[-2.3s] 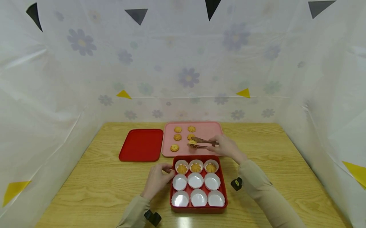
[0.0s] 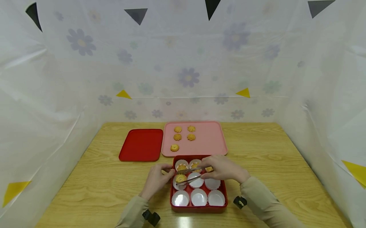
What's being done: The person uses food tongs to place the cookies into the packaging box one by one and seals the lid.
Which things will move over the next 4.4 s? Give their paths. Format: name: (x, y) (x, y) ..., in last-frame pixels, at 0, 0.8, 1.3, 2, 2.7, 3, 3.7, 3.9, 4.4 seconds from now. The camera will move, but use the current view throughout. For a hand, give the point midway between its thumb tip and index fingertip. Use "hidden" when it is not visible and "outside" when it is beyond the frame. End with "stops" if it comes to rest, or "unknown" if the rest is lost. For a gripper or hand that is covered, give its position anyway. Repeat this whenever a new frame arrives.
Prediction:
metal food tongs: (193, 175) (195, 172) (201, 153) (203, 141) (200, 137) stops
right hand: (201, 175) (202, 172) (207, 156) (208, 146) (206, 142) stops

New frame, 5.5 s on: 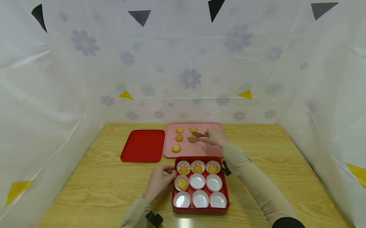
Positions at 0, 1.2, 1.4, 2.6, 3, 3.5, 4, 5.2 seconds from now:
metal food tongs: (200, 137) (207, 143) (211, 147) (215, 169) (214, 174) (213, 177) (213, 178) (216, 158)
golden swirl cookie: (193, 137) (196, 141) (198, 144) (199, 168) (199, 174) (198, 177) (197, 178) (197, 183)
right hand: (205, 141) (213, 147) (215, 150) (221, 173) (220, 175) (219, 178) (218, 179) (219, 162)

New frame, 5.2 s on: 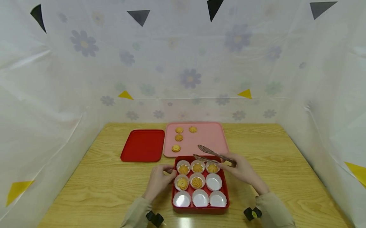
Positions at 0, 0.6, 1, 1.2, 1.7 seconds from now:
metal food tongs: (216, 158) (210, 137) (206, 131) (204, 129) (201, 129)
right hand: (219, 162) (216, 142) (214, 136) (212, 133) (206, 133)

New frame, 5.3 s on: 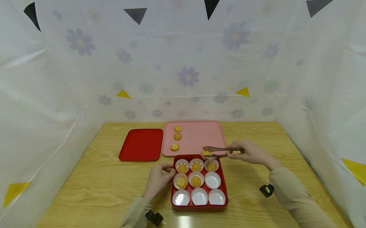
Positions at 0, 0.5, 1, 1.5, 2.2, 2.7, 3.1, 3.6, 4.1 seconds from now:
metal food tongs: (222, 152) (226, 162) (224, 170) (223, 170) (221, 170) (222, 170) (220, 164) (215, 152) (202, 144)
golden swirl cookie: (206, 153) (212, 168) (214, 176) (213, 177) (211, 181) stops
right hand: (227, 154) (233, 162) (231, 168) (229, 169) (228, 169) (229, 168) (227, 163) (221, 152) (208, 145)

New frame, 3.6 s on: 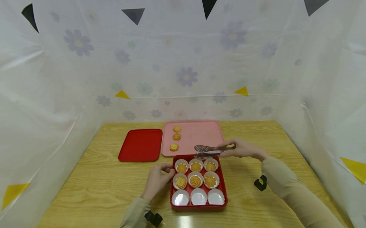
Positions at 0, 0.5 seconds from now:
metal food tongs: (214, 151) (201, 144)
right hand: (220, 152) (207, 145)

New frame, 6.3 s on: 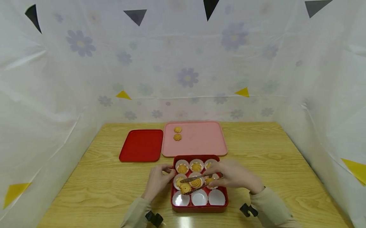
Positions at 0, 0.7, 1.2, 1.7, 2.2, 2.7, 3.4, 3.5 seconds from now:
metal food tongs: (200, 182) (196, 190) (196, 191) (199, 182) (205, 160) (201, 146) (194, 137) (193, 136)
golden swirl cookie: (185, 187) (182, 197) (182, 200) stops
right hand: (207, 182) (202, 189) (202, 189) (206, 183) (212, 161) (207, 148) (199, 142) (198, 141)

